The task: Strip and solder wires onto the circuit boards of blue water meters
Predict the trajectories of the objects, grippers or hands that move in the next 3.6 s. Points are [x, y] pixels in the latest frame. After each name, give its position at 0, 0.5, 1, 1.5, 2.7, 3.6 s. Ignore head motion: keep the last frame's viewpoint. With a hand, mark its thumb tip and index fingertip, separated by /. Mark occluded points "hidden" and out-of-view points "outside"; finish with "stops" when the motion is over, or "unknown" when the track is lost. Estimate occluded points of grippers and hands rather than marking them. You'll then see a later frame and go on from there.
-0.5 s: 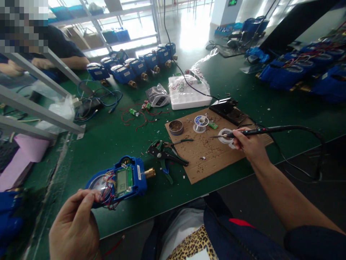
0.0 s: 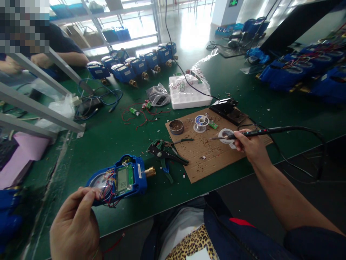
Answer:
blue water meter with open circuit board: hidden [113, 185] [100, 195] [103, 191] stops
black soldering iron: [246, 134] [222, 131] [142, 152] [139, 161] [137, 166] [139, 168]
right hand: [235, 133]/[235, 136] [225, 124]/[229, 138] [130, 152]/[139, 152] [123, 165]/[130, 163] [114, 176]/[125, 171] [129, 170]/[133, 166]

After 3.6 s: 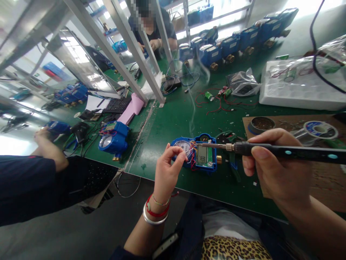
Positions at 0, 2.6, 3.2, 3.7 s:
left hand: [184, 153]/[186, 160] [187, 158]/[187, 160] [189, 150]/[190, 152] [182, 140]/[184, 134]
right hand: [247, 148]/[251, 145] [262, 154]/[259, 148] [205, 167]/[209, 139] [205, 168]/[212, 138]

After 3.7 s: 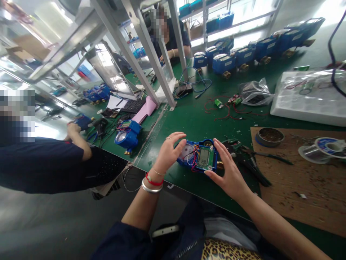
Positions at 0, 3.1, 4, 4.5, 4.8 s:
blue water meter with open circuit board: [198, 156] hidden [148, 135] stops
blue water meter with open circuit board: hidden hidden [341, 202] [191, 167] [193, 167]

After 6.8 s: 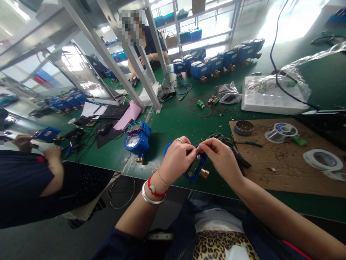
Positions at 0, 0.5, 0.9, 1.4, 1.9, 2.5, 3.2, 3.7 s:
black and green wire stripper: [229, 148] [229, 148] [229, 148] [229, 148] [223, 148] [236, 143] [226, 160] [223, 159]
left hand: [198, 150]/[198, 157] [194, 146]/[193, 149] [192, 146]/[192, 149] [198, 147]/[196, 150] stops
right hand: [201, 145]/[200, 149] [199, 150]/[197, 140] [194, 147]/[192, 146] [198, 143]/[198, 147] [224, 149]/[227, 142] [241, 152]/[230, 140] [221, 170]/[215, 169] [213, 167]/[216, 171]

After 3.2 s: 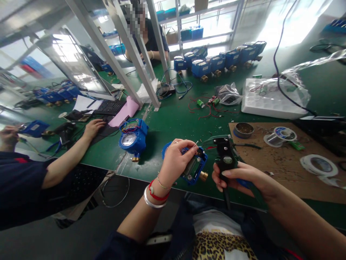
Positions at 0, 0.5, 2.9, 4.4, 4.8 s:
black and green wire stripper: [227, 163] [223, 161] hidden [240, 148] [226, 153]
right hand: [222, 175]/[216, 173] [214, 171]/[218, 175] unknown

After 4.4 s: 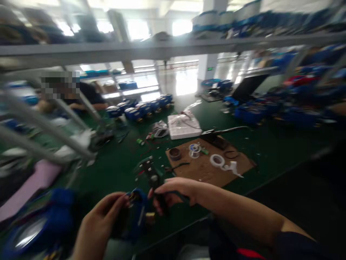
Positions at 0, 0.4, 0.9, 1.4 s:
black and green wire stripper: [154, 181] [148, 190] [146, 194] [143, 196]
right hand: [157, 193]/[149, 198] [151, 198]/[143, 209] [147, 203]/[144, 214] [141, 206]/[145, 216]

